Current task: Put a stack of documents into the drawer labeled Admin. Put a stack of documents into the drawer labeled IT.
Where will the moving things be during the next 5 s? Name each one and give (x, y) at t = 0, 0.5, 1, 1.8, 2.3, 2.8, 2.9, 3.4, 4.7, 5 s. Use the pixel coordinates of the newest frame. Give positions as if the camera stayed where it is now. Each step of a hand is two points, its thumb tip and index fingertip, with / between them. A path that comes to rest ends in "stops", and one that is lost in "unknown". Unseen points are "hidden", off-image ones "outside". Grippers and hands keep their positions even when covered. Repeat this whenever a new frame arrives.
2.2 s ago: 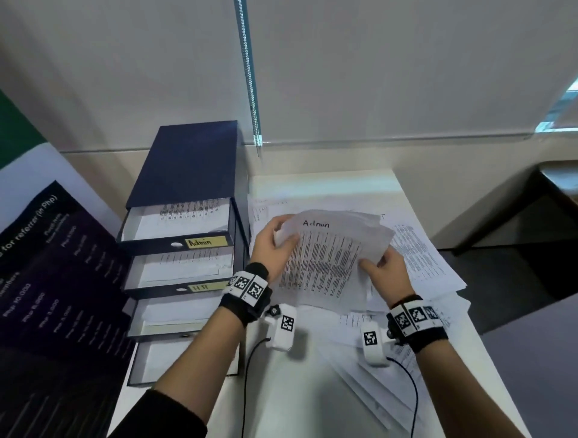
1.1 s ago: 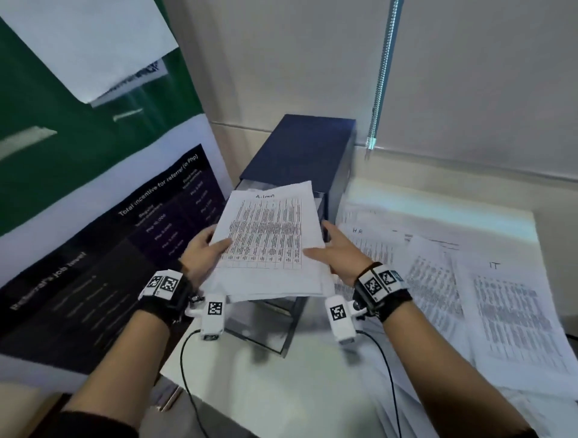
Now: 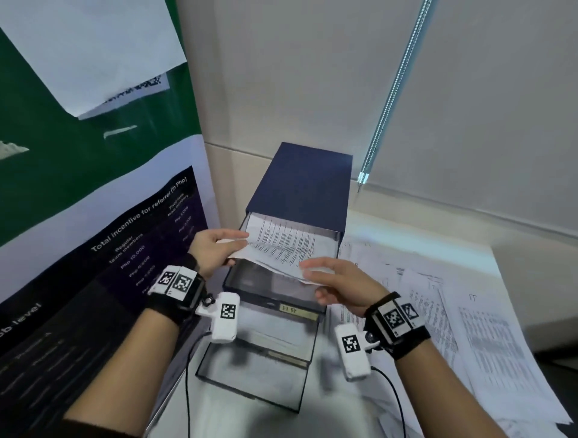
stack of papers marked IT: (492, 349) (492, 349) (492, 349) (490, 351) (477, 345) (434, 358) (427, 364) (440, 370) (470, 341) (406, 374)
left hand: (244, 242)/(246, 236) (253, 229)/(257, 221) (264, 239)/(264, 239) (415, 333)/(411, 326) (456, 347)/(441, 343) (429, 347)/(408, 337) (422, 350)/(399, 338) (374, 326)/(357, 330) (375, 344)/(362, 338) (386, 335)/(375, 340)
right hand: (306, 275)/(301, 267) (307, 265)/(304, 260) (305, 246)/(312, 248) (520, 377)/(553, 378) (518, 372)/(537, 394) (485, 390)/(487, 389) (477, 385)/(485, 380) (489, 399)/(492, 399) (514, 354)/(512, 352) (449, 385)/(449, 381)

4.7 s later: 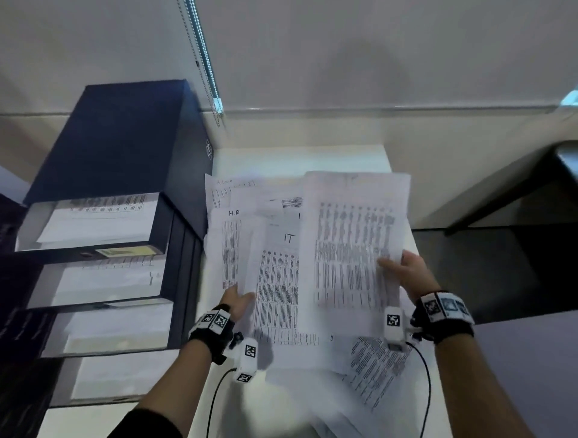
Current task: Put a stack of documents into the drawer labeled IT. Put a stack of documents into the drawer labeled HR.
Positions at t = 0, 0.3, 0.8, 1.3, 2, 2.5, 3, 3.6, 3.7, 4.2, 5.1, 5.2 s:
stack of papers marked IT: (354, 255) (297, 310) (290, 286) (265, 270) (106, 323) outside (96, 436) (100, 381) (104, 376) (120, 379) (109, 374) (109, 374)
stack of papers marked HR: (231, 251) (231, 251) (231, 251) (231, 251) (231, 251) (231, 251) (231, 251) (231, 251) (231, 251) (231, 251) (250, 255) (257, 257)
left hand: (253, 295)/(246, 290) (254, 286)/(255, 290) (262, 284)/(257, 276) (237, 275)/(232, 255) (70, 262)/(69, 242) outside/(51, 423) (48, 435)/(52, 414) (53, 405)/(57, 414) (60, 396)/(67, 403) (78, 394)/(71, 397) (229, 278)/(223, 281) (230, 272)/(227, 272)
right hand: (379, 259)/(377, 259) (327, 309)/(330, 304) (323, 290)/(347, 267) (294, 278)/(304, 260) (144, 316)/(154, 290) outside (117, 437)/(155, 411) (132, 394)/(129, 404) (139, 381)/(137, 389) (170, 373)/(168, 377) (273, 283)/(282, 284) (280, 288)/(294, 294)

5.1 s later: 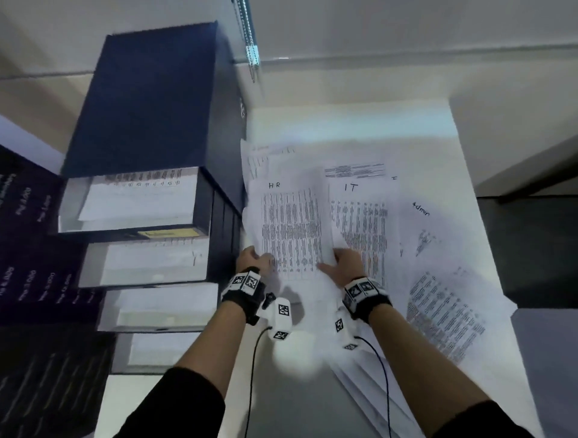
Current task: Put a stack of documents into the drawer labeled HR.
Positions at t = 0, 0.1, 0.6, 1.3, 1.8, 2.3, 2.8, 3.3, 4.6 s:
stack of papers marked HR: (292, 232) (300, 235) (333, 261) (370, 255) (361, 250) (362, 251) (354, 265) (348, 270) (363, 276)
left hand: (270, 257)/(264, 259) (272, 250)/(268, 250) (294, 267)/(292, 263) (277, 241)/(263, 231) (291, 244)/(289, 254) (324, 247)/(296, 248) (310, 279)/(301, 273) (292, 252)/(276, 247) (260, 251)/(258, 250)
right hand: (318, 263)/(327, 264) (326, 269)/(342, 276) (363, 282)/(382, 290) (399, 276)/(412, 291) (393, 272)/(393, 292) (388, 289)/(389, 287) (362, 287)/(383, 269) (366, 285)/(374, 282) (383, 290)/(395, 294)

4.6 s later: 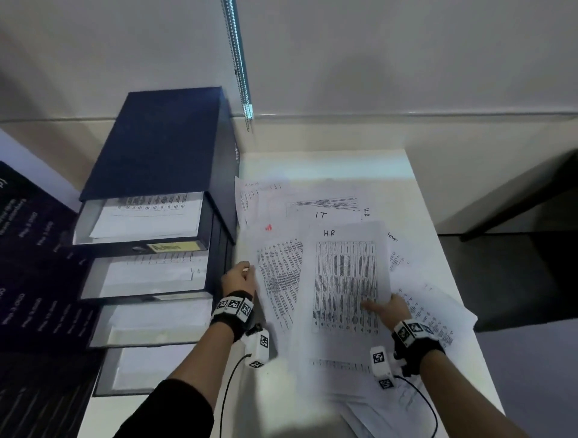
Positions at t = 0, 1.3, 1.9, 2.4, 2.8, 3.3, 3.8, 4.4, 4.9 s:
stack of papers marked HR: (343, 289) (323, 215) (286, 226) (198, 275) (89, 393) (93, 353) (133, 300) (159, 270) (175, 274)
left hand: (252, 270)/(249, 269) (279, 235)/(269, 220) (254, 219)/(250, 214) (151, 282)/(151, 265) (32, 399)/(32, 381) (0, 377)/(7, 346) (49, 339)/(63, 313) (112, 272)/(111, 273) (130, 278)/(128, 274)
right hand: (362, 304)/(372, 307) (344, 242)/(369, 211) (310, 230)/(316, 228) (216, 275)/(226, 251) (103, 430)/(104, 408) (116, 385)/(121, 362) (172, 311)/(166, 317) (182, 281)/(182, 285) (228, 276)/(220, 277)

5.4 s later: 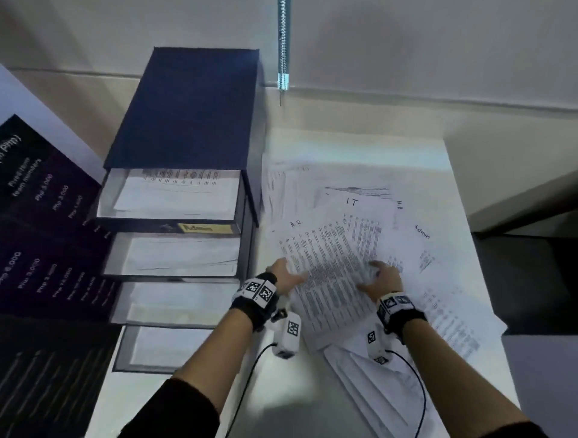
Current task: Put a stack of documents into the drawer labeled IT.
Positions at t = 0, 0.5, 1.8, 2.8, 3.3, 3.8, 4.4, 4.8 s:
single sheet marked HR: (325, 274) (341, 272) (432, 296) (426, 299) (445, 242) (256, 390) (185, 403) (160, 421)
stack of papers marked IT: (364, 237) (364, 237) (355, 256) (371, 258) (323, 249) (6, 121) outside outside
left hand: (306, 279)/(287, 265) (319, 261)/(320, 258) (362, 296)/(350, 289) (365, 279)/(349, 292) (300, 268)/(319, 222) outside outside outside
right hand: (354, 287)/(369, 267) (363, 270)/(368, 264) (461, 311)/(463, 316) (443, 315)/(450, 328) (451, 280)/(451, 272) (266, 367)/(271, 370) (193, 423)/(202, 397) outside/(179, 437)

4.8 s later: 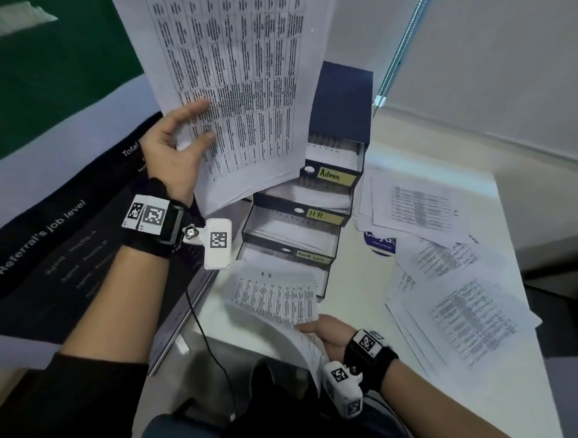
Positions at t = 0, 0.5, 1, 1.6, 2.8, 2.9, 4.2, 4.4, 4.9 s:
single sheet marked HR: (278, 307) (308, 217) (313, 197) (335, 202) hidden hidden (307, 191) stops
stack of papers marked IT: (239, 90) (215, 50) (247, 60) (280, 168) (293, 176) (289, 199) (282, 292) (283, 287) (288, 276)
left hand: (217, 136)/(202, 108) (201, 103)/(180, 71) (226, 102)/(203, 60) (251, 173)/(249, 182) (262, 162)/(269, 162) (257, 186)/(264, 181) (252, 282)/(244, 267) (252, 267)/(253, 261) (260, 269)/(259, 261)
right hand: (292, 334)/(287, 325) (326, 251)/(316, 250) (337, 195)/(334, 208) (344, 193)/(344, 189) (317, 192)/(303, 196) (303, 220)/(298, 222) (312, 286)/(312, 296) (299, 308)/(315, 318) (315, 293)/(320, 275)

